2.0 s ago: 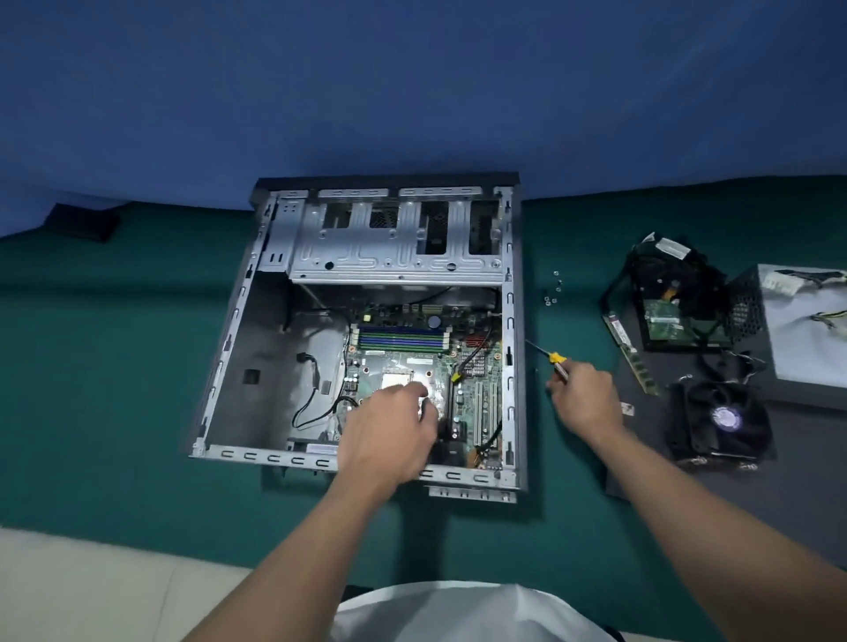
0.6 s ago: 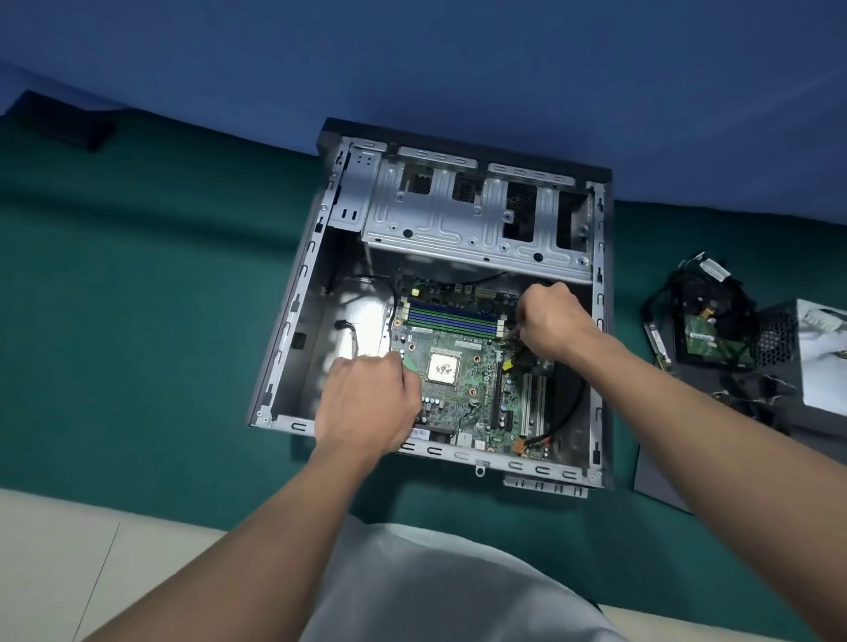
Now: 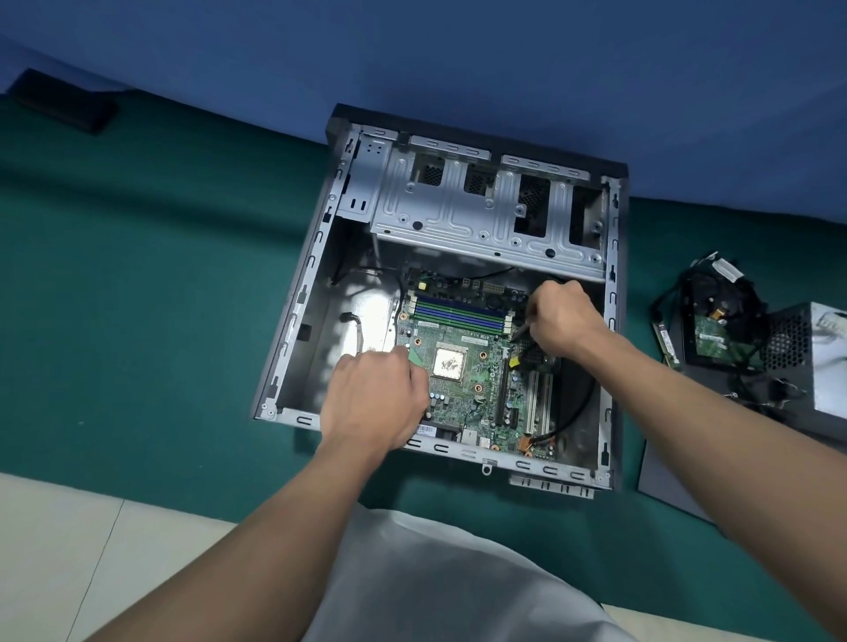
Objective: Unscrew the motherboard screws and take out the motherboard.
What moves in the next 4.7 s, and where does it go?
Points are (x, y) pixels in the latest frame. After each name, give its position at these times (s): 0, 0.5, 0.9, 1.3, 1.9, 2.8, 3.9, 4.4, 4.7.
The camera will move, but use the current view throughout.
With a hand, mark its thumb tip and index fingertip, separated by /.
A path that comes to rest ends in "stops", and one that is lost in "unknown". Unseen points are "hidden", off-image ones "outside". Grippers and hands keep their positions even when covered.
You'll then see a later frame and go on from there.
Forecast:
right hand: (551, 321)/(539, 322) (547, 320)/(539, 321) (536, 313)/(539, 323) (535, 313)/(533, 311) (529, 314)/(536, 325) (529, 319)/(531, 327) (524, 311)/(537, 321) (533, 319)/(535, 324) (521, 309)/(537, 325)

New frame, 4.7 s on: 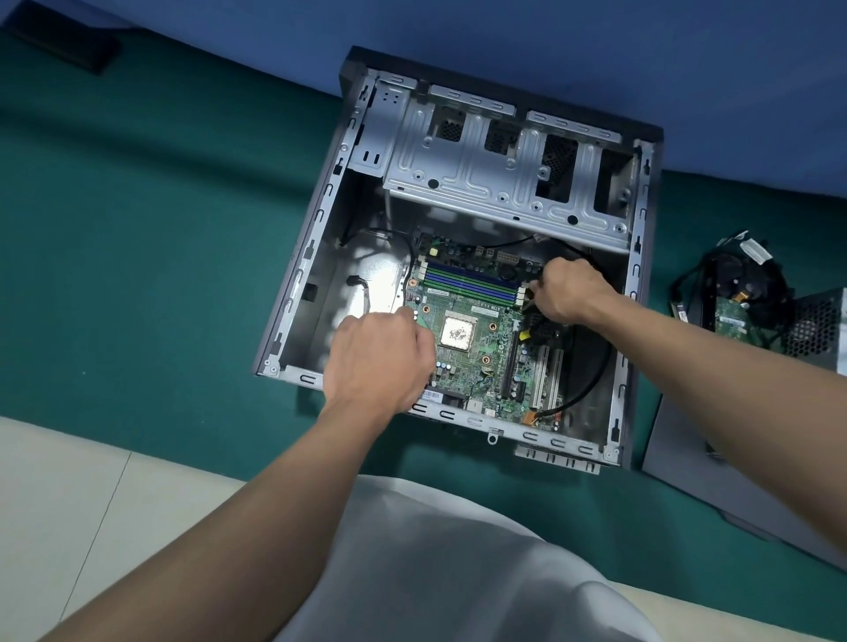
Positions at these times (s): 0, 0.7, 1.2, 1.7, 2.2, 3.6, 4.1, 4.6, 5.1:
slim silver screwdriver: (530, 308) (530, 308) (531, 308) (531, 303) (527, 299) (529, 298) (535, 296) (697, 244) (643, 353)
left hand: (412, 323)/(403, 345) (413, 323)/(404, 345) (414, 321)/(402, 342) (414, 321)/(403, 344) (413, 321)/(403, 344) (412, 326)/(402, 345) (415, 323)/(404, 345) (420, 323)/(407, 339) (492, 345)/(475, 360)
right hand: (535, 280)/(551, 297) (527, 276)/(551, 296) (538, 286)/(552, 297) (545, 294)/(539, 292) (539, 290)/(530, 298) (534, 312)/(534, 308) (530, 307)/(534, 314) (626, 251)/(637, 263) (631, 364)/(632, 369)

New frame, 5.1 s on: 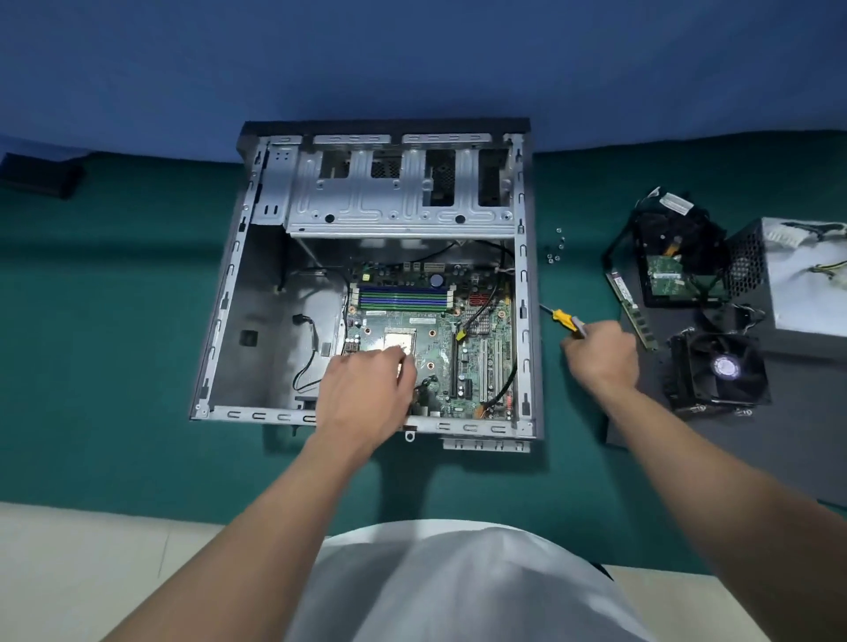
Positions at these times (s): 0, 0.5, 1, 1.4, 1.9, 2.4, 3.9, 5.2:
slim silver screwdriver: (580, 327) (566, 321) (556, 248) (488, 299) hidden hidden hidden hidden
left hand: (403, 350)/(398, 368) (402, 355)/(396, 362) (491, 359)/(499, 316) (457, 317)/(448, 277) (411, 340)/(406, 293) (402, 342)/(402, 290) (406, 341)/(401, 289) (445, 319)/(453, 303)
right hand: (570, 340)/(575, 345) (553, 316)/(559, 340) (556, 198)/(527, 241) (480, 305)/(485, 303) (488, 329)/(496, 324) (497, 334)/(513, 310) (500, 323)/(510, 313) (486, 295)/(505, 290)

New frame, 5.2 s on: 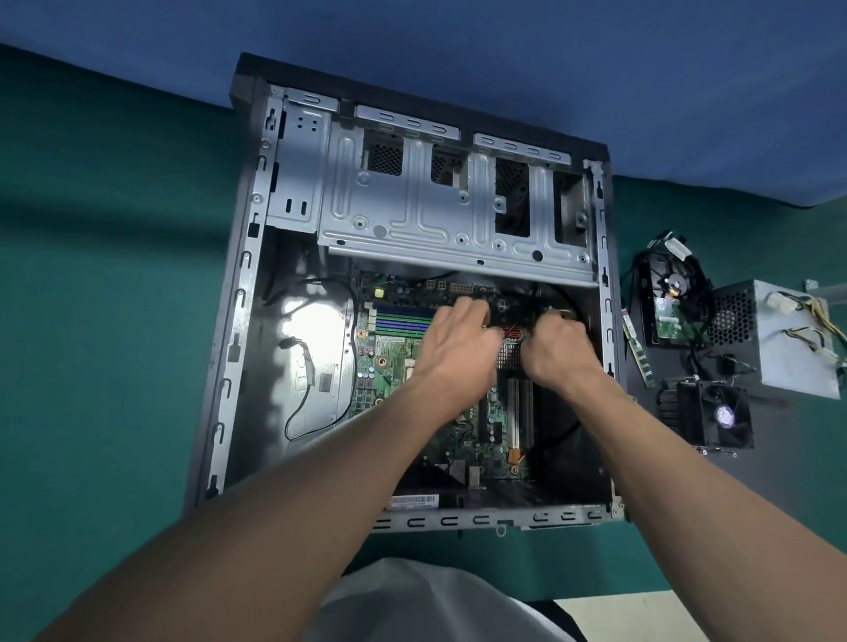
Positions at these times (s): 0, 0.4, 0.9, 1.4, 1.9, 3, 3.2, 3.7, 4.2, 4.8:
left hand: (484, 358)/(489, 337) (518, 344)/(532, 351) (516, 330)/(523, 335) (526, 330)/(518, 314) (525, 337)/(519, 307) (524, 333)/(509, 312) (521, 335)/(507, 312) (522, 331)/(507, 314) (525, 335)/(509, 311) (515, 335)/(507, 310)
right hand: (536, 336)/(548, 329) (539, 338)/(564, 312) (531, 317)/(520, 313) (550, 315)/(544, 313) (555, 321)/(576, 331) (551, 317)/(572, 325) (549, 319)/(551, 325) (558, 318)/(547, 317) (554, 313)/(566, 327) (552, 324)/(551, 319)

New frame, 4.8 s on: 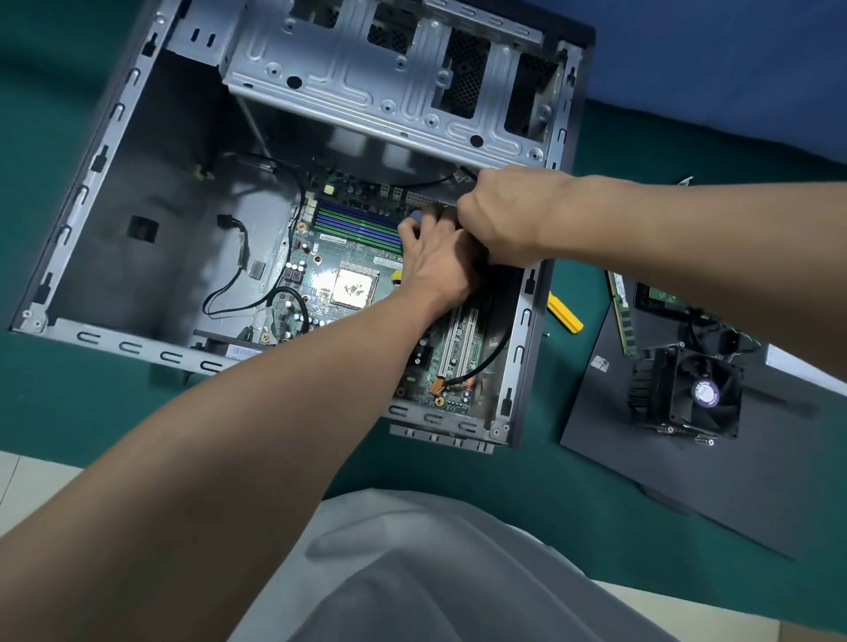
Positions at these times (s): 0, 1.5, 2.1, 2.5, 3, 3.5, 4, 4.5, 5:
slim silver screwdriver: hidden hidden hidden hidden hidden hidden hidden (500, 218) (591, 239)
left hand: (470, 261)/(470, 235) (466, 264)/(474, 237) (499, 263)/(468, 232) (505, 269)/(475, 235) (502, 268)/(476, 237) (497, 264)/(470, 230) (482, 263)/(470, 230) (484, 273)/(479, 259) (465, 275)/(471, 269)
right hand: (489, 231)/(492, 228) (490, 220)/(482, 230) (497, 226)/(493, 230) (500, 228)/(492, 228) (487, 230)/(493, 227) (486, 224)/(481, 217) (486, 224)/(478, 226) (504, 186)/(503, 161) (631, 246)/(642, 242)

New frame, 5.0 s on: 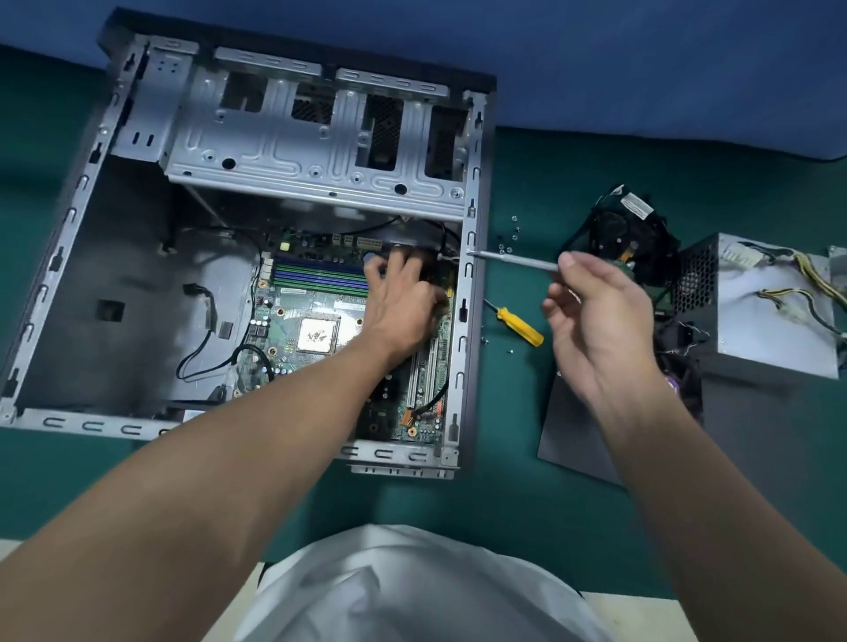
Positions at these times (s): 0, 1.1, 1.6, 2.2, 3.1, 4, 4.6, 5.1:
slim silver screwdriver: (519, 261) (541, 338) (512, 368) (530, 297) (219, 325) (213, 367) (213, 368) (186, 388)
left hand: (422, 306)/(429, 300) (520, 296)/(523, 294) (506, 293)/(507, 290) (418, 333)/(425, 298) (127, 304)/(63, 216) stops
right hand: (555, 262)/(564, 258) (549, 288)/(538, 299) (521, 315)/(509, 326) (545, 238)/(522, 248) (211, 295)/(217, 299) (208, 340)/(214, 348) (207, 341)/(222, 348) (190, 365)/(209, 374)

